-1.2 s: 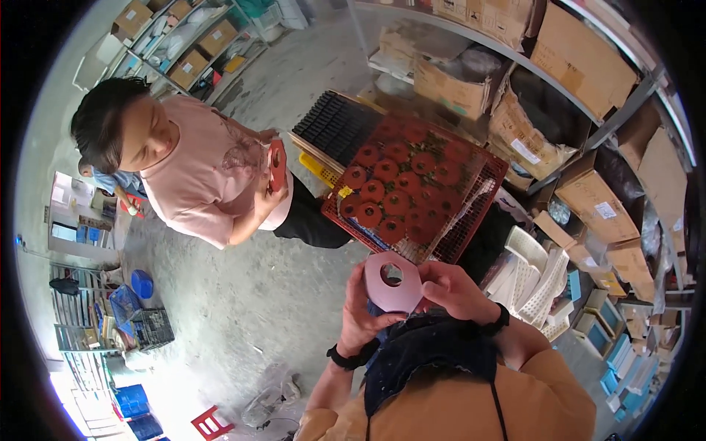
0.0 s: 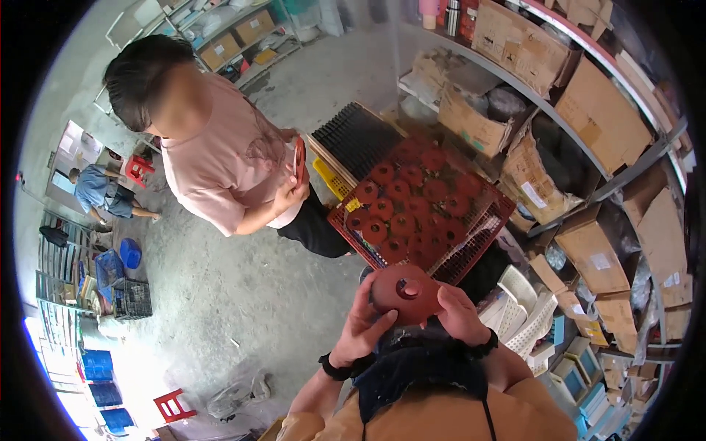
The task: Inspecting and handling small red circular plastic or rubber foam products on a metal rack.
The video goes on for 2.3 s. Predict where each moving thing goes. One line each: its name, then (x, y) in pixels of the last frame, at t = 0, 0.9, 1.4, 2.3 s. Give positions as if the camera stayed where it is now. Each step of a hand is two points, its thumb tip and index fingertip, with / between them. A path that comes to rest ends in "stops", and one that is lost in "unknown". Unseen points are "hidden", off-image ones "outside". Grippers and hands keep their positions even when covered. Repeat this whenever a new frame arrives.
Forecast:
left hand: (394, 315)/(375, 269) (385, 301)/(391, 284) (391, 308)/(396, 295) (393, 315)/(397, 296)
right hand: (441, 286)/(413, 285) (438, 285)/(413, 281) (430, 294)/(416, 292) (421, 314)/(415, 309)

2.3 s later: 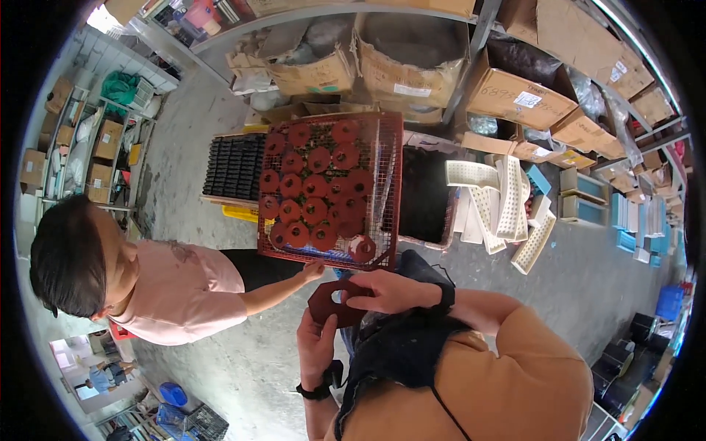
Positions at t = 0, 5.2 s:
left hand: (334, 317)/(327, 297) (326, 415)/(328, 411)
right hand: (351, 303)/(349, 298) outside

